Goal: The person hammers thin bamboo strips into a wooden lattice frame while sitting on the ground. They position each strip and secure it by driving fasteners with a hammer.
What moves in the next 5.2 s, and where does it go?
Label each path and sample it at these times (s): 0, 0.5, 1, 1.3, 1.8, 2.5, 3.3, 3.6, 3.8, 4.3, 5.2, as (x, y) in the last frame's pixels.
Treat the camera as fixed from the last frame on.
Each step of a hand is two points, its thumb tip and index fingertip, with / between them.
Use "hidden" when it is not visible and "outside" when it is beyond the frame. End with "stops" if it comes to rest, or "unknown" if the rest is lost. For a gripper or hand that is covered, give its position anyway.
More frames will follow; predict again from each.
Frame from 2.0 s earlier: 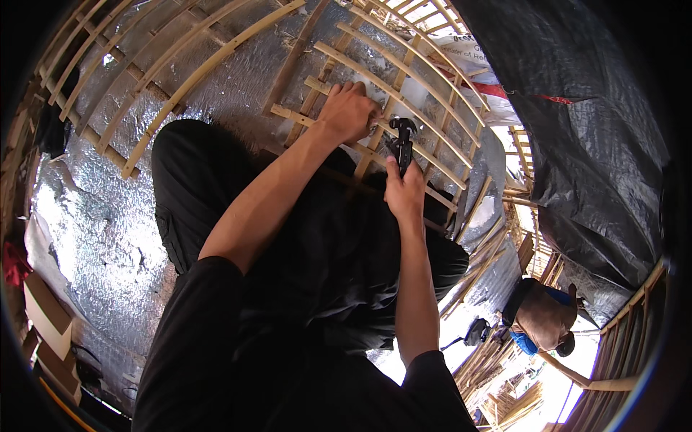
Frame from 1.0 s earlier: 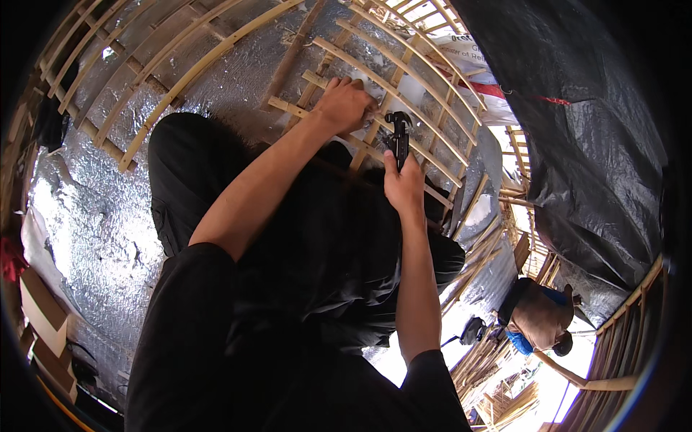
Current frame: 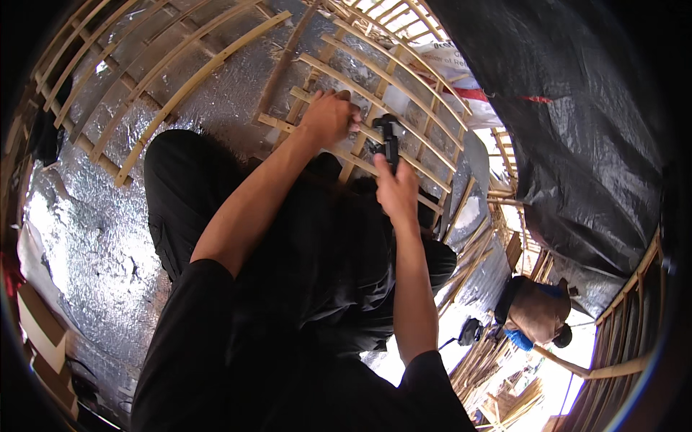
black claw hammer: (389, 141) (421, 152) (437, 141) (431, 149) (415, 140) (380, 151) (401, 156) (397, 176) (401, 181) (401, 185) (393, 185)
left hand: (355, 130)/(356, 125) (354, 126)/(354, 123) (357, 125)/(356, 121) (355, 128)/(355, 125) (352, 129)/(352, 125) (353, 130)/(355, 127) (357, 128)/(358, 123) (335, 69)/(339, 64) (263, 40)/(265, 35) (260, 45)/(259, 43) (346, 110)/(343, 105)
right hand: (381, 155)/(386, 163) (384, 156)/(389, 166) (410, 147)/(405, 156) (391, 156)/(391, 167) (396, 154)/(392, 165) (370, 162)/(380, 170) (386, 170)/(393, 173) (381, 187)/(391, 184) (383, 191)/(385, 195) (385, 191)/(383, 197) (382, 190)/(390, 193)

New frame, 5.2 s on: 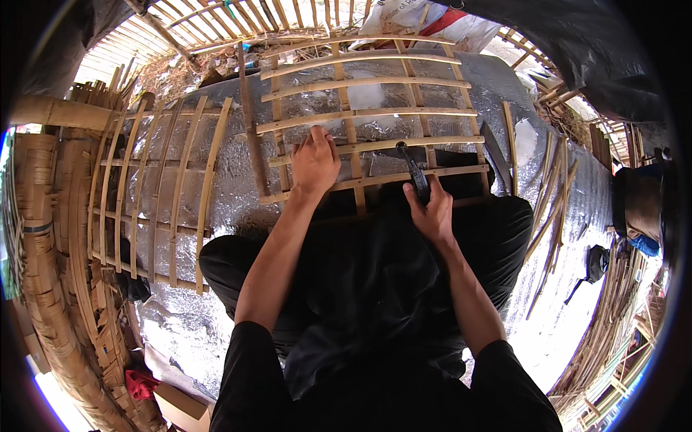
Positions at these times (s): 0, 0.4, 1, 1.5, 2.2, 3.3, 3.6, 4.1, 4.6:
black claw hammer: (416, 173) (400, 168) (390, 166) (433, 178) (378, 85) (365, 94) stops
left hand: (329, 138)/(323, 135) (330, 131)/(323, 127) (334, 131)/(326, 127) (334, 138)/(328, 135) (349, 108)/(337, 88) (349, 116)/(350, 103) (350, 113)/(352, 104) stops
right hand: (408, 185)/(419, 182) (406, 179)/(414, 164) (397, 178)/(407, 166) (429, 188)/(439, 179) (361, 104)/(375, 96) (360, 104)/(369, 90) stops

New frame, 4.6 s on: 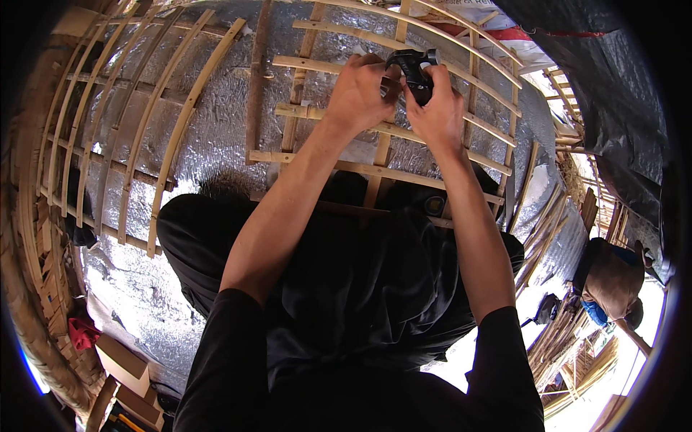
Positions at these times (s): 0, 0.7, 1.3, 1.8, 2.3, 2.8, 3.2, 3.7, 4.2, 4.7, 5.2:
black claw hammer: (415, 73) (432, 68) (433, 70) (422, 73) (446, 74) (447, 91) (435, 61) stops
right hand: (407, 87)/(423, 71) (408, 79)/(427, 74) (409, 77)/(429, 71) (404, 79)/(426, 75) (417, 80)/(435, 76) (429, 101)/(444, 101) (411, 78)/(426, 70) stops

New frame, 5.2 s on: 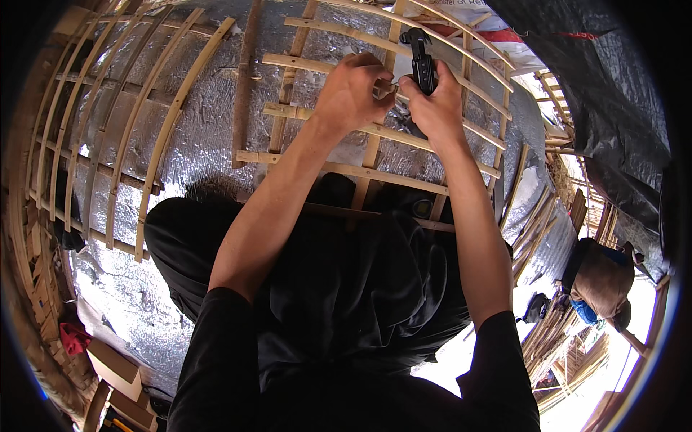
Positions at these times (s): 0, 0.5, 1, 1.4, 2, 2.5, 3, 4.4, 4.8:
black claw hammer: (422, 62) (433, 64) (428, 97) (418, 103) (428, 110) (438, 89) (432, 88) (422, 56) (442, 77)
left hand: (388, 93)/(389, 79) (384, 84)/(387, 81) (389, 85)/(388, 81) (386, 86)/(383, 83) (373, 85)/(378, 77) (367, 85)/(376, 75) (372, 94)/(377, 77) (375, 92)/(378, 77) (380, 86)/(377, 77)
right hand: (403, 79)/(416, 72) (410, 75)/(419, 72) (414, 117)/(435, 102) (415, 120)/(432, 109) (421, 129)/(432, 125) (424, 108)/(438, 112) (415, 101)/(430, 107) (392, 74)/(412, 83) (429, 86)/(425, 103)

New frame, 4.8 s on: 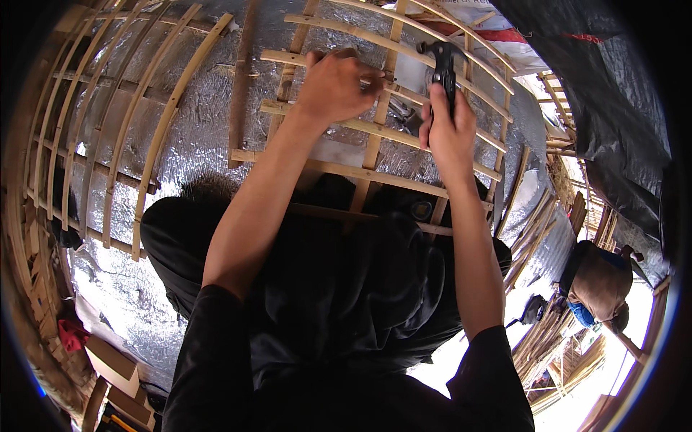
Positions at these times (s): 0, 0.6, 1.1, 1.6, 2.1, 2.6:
black claw hammer: (443, 77) (422, 59) (424, 61) (440, 87) (475, 99) (465, 95)
right hand: (430, 85)/(426, 103) (397, 75)/(415, 76) (401, 77)/(412, 80) (426, 98)/(429, 115) (437, 110)/(444, 116) (425, 108)/(435, 112)

